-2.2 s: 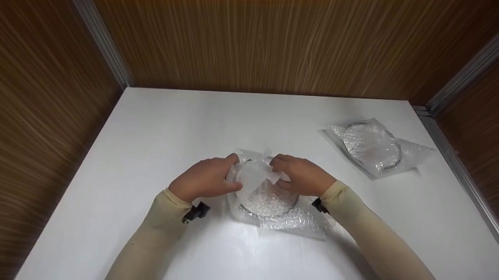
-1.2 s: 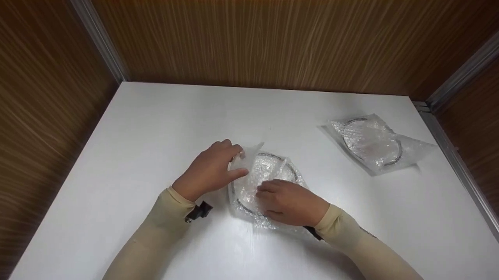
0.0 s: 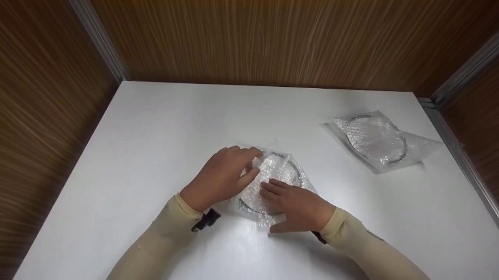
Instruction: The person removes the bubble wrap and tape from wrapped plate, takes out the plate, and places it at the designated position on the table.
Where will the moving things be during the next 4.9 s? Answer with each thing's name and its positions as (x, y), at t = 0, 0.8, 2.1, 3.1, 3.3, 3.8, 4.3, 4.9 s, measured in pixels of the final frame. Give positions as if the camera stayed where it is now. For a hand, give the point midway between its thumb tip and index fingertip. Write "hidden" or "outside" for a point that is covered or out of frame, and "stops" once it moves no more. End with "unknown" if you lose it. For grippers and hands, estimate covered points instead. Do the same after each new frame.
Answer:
clear bubble wrap sheet: (267, 184) (264, 184) (258, 178) (251, 178) stops
left hand: (264, 163) (259, 163) (211, 140) (187, 145) (187, 151) (188, 157) (196, 142) (257, 198)
right hand: (270, 207) (268, 200) (273, 199) (271, 198) (271, 199) (272, 200) (274, 192) (276, 193)

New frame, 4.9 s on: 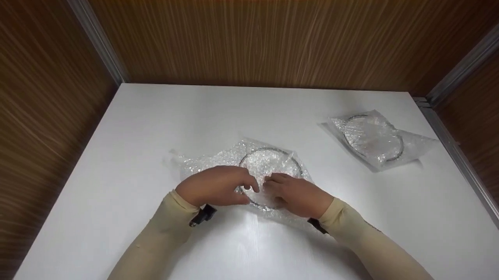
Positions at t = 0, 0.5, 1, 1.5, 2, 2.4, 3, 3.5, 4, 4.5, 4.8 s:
left hand: (257, 196) (262, 210) (262, 212) (262, 211) (262, 212) (261, 211) (261, 209) (264, 210) (268, 212) stops
right hand: (275, 191) (276, 190) (276, 192) (277, 192) (279, 192) (283, 192) (282, 195) (285, 194) (282, 195) (282, 194) (277, 198)

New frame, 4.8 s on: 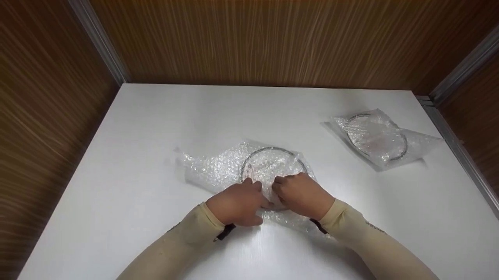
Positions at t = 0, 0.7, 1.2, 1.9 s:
clear bubble wrap sheet: (257, 174) (261, 181) (265, 183) (264, 179)
left hand: (272, 212) (275, 197) stops
right hand: (281, 198) (286, 178) (288, 153) (276, 131)

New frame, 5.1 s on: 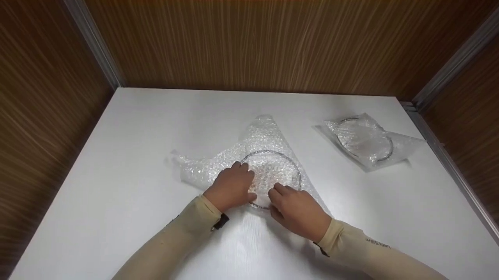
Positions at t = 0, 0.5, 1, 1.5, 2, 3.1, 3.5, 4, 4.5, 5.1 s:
clear bubble wrap sheet: (260, 173) (260, 172) (263, 177) (266, 182) (269, 183) (275, 184) stops
dark-rimmed plate with orange sunburst: (269, 180) (269, 180) (267, 181) (266, 181) (260, 180) (249, 176) stops
left hand: (256, 188) (255, 186) (252, 187) (248, 187) (246, 178) (238, 168) (237, 171) (237, 172) (238, 173) (250, 182)
right hand: (278, 203) (283, 198) (298, 191) (321, 194) (345, 206) (353, 224) (352, 226) (350, 229) (361, 235) (357, 237)

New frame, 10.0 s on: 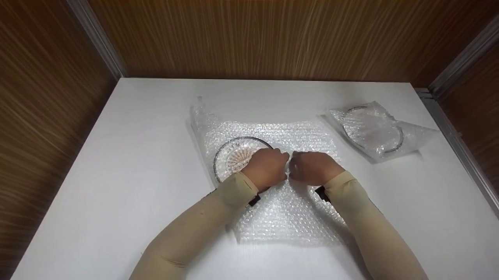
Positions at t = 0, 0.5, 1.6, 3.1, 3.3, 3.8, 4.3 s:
left hand: (287, 168) (285, 169) (283, 166) (271, 161) (267, 160) (263, 156) (246, 155)

